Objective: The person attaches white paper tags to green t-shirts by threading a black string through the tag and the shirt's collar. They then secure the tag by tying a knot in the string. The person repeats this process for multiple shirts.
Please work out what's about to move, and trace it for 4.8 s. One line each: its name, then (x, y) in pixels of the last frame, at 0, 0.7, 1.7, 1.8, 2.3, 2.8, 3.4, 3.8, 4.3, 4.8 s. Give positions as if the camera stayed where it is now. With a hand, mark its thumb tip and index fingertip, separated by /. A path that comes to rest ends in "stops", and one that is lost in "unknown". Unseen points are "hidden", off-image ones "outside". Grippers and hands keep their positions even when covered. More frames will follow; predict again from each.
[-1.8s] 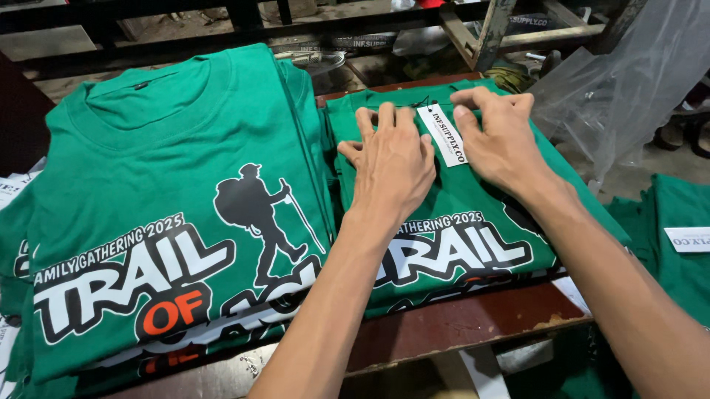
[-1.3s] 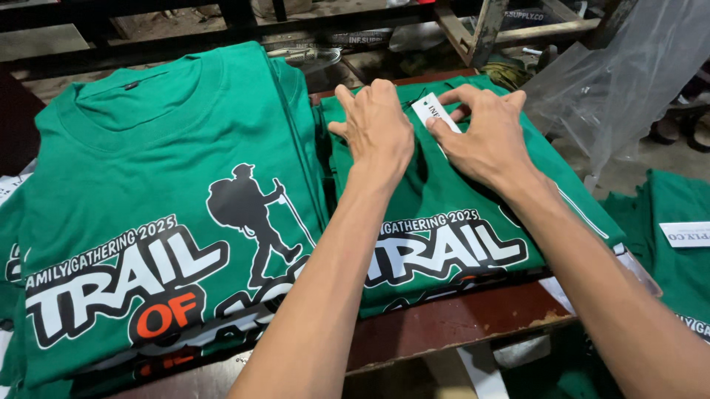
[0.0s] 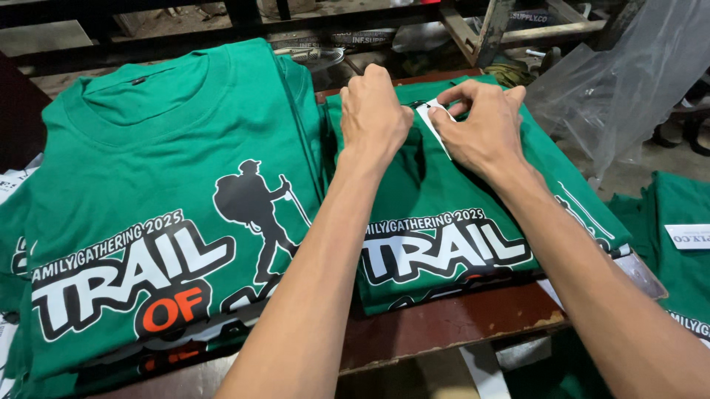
white paper hang tag: (436, 125) (437, 116) (447, 138) stops
left hand: (394, 111)/(381, 94) (396, 112)/(392, 108) (383, 121)/(386, 122) (381, 126)/(385, 126) (364, 146)/(365, 123) (382, 130)/(380, 126) (380, 126)/(373, 117) (407, 124)/(378, 106) (413, 122)/(370, 100) (417, 116)/(367, 91)
right hand: (436, 106)/(438, 105) (423, 124)/(444, 103) (405, 129)/(402, 124) (401, 129)/(401, 126) (403, 122)/(397, 111) (400, 121)/(397, 119) (429, 108)/(401, 113) (478, 109)/(458, 96) (469, 112)/(459, 91) (469, 110)/(476, 84)

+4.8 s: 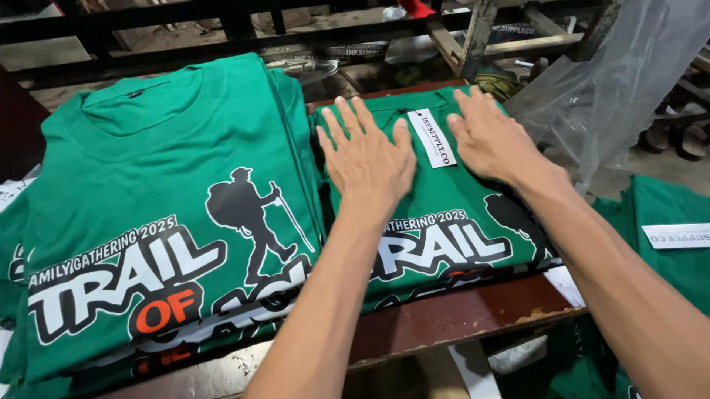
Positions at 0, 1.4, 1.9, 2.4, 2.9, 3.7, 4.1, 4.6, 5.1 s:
folded green printed t-shirt: (446, 197) (446, 197) (446, 197) (445, 194) (443, 217) (452, 225) (451, 218) (442, 217) (431, 208)
left hand: (403, 125)/(355, 103) (432, 191)/(370, 156) (443, 203)/(382, 165) (405, 150)/(350, 128) (426, 167)/(362, 144) (429, 149)/(365, 128) (418, 141)/(361, 122) (429, 197)/(379, 159) (424, 187)/(374, 154)
right hand: (452, 119)/(459, 95) (451, 153)/(467, 122) (444, 178)/(467, 136) (451, 134)/(469, 103) (471, 147)/(482, 120) (458, 138)/(460, 111) (456, 131)/(467, 105) (473, 164)/(482, 129) (465, 157)/(474, 123)

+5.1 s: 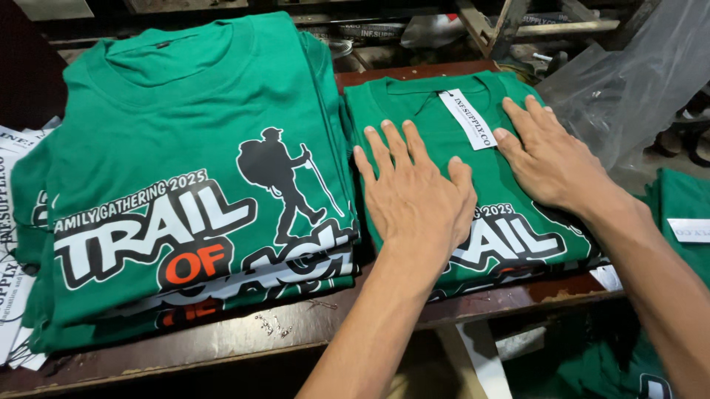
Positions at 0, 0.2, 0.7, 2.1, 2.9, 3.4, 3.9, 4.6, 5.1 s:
folded green printed t-shirt: (200, 168) (200, 168) (200, 168) (182, 164) (180, 169) (184, 169) (183, 154) (204, 165) (228, 219)
left hand: (453, 161)/(404, 125) (452, 164)/(405, 126) (467, 164)/(405, 126) (59, 196)/(37, 199) (62, 213)/(38, 224) (58, 257)/(19, 255) (59, 252)/(51, 242) (82, 177)/(80, 184) (56, 221)/(58, 218)
right hand: (498, 133)/(508, 100) (499, 135)/(508, 102) (496, 133)/(505, 102) (296, 148)/(318, 171) (292, 161)/(321, 134) (291, 134)/(305, 139) (290, 138)/(311, 155) (264, 104)/(282, 112) (290, 140)/(331, 145)

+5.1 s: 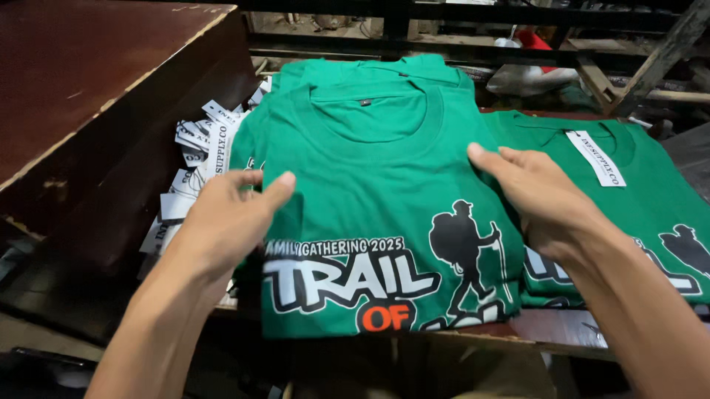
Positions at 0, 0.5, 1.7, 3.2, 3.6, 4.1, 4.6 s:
white paper hang tag: hidden hidden hidden hidden (212, 106) (278, 110) (238, 139)
left hand: (289, 175)/(266, 175) (307, 100)/(282, 80) (216, 143)/(220, 145) (212, 130)/(217, 130) (192, 64)/(193, 68) (332, 108)/(339, 111) (193, 96)/(193, 98)
right hand: (469, 149)/(482, 161) (463, 79)/(478, 73) (402, 111)/(390, 105) stops

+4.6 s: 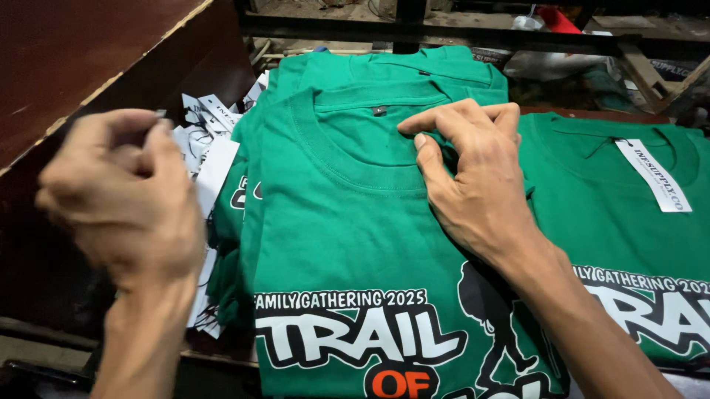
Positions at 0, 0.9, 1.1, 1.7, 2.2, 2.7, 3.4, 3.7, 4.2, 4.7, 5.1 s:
white paper hang tag: (216, 172) (224, 149) (198, 196) (233, 170) (297, 163) (316, 164) (342, 172) (335, 171) (339, 161) (360, 159) (354, 148)
thin black string: hidden hidden (214, 142) (199, 149) (226, 139) (243, 145) (265, 161) (250, 160) (251, 155) (280, 154) (272, 148)
left hand: (157, 125)/(158, 126) (234, 138)/(238, 144) (268, 173)/(262, 170) (270, 210)/(226, 178) (219, 138)/(198, 120) (222, 151)/(220, 152) (257, 139)/(245, 157) (206, 132)/(220, 149) (193, 155)/(172, 152) (255, 159)/(260, 153) (254, 177)/(239, 168)
right hand: (419, 137)/(402, 133) (371, 151)/(363, 138) (267, 123)/(269, 172) (253, 166)/(261, 182) (318, 156)/(322, 176) (335, 160)/(339, 176) (367, 166)/(364, 176) (360, 169)/(361, 174) (359, 156)/(367, 166) (393, 149)/(389, 161) (379, 136)/(387, 156)

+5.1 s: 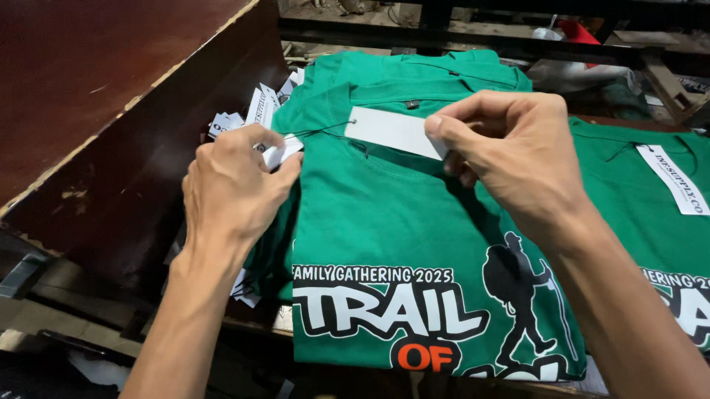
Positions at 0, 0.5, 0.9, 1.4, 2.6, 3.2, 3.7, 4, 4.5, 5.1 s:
white paper hang tag: (396, 132) (376, 130) (359, 134) (372, 124) (368, 130) (372, 128) (363, 134) stops
thin black string: (319, 130) (297, 131) (290, 112) (298, 138) (236, 106) (252, 91) (330, 128) (324, 126) (319, 122) (393, 112)
left hand: (298, 157)/(283, 150) (284, 147)/(282, 114) (261, 109)/(246, 146) (282, 147)/(266, 154) (227, 77)/(241, 94) (243, 80)/(254, 76) (326, 124)/(336, 121) (317, 121)/(329, 116) (265, 102)/(271, 95) (239, 140)/(262, 120)
right hand: (422, 120)/(428, 139) (407, 117)/(407, 130) (387, 128)/(388, 139) (402, 122)/(400, 124) (403, 126)/(402, 134) (411, 126)/(409, 139) (338, 138)/(334, 138) (340, 143)/(325, 144) (360, 110)/(368, 127) (395, 100)/(412, 115)

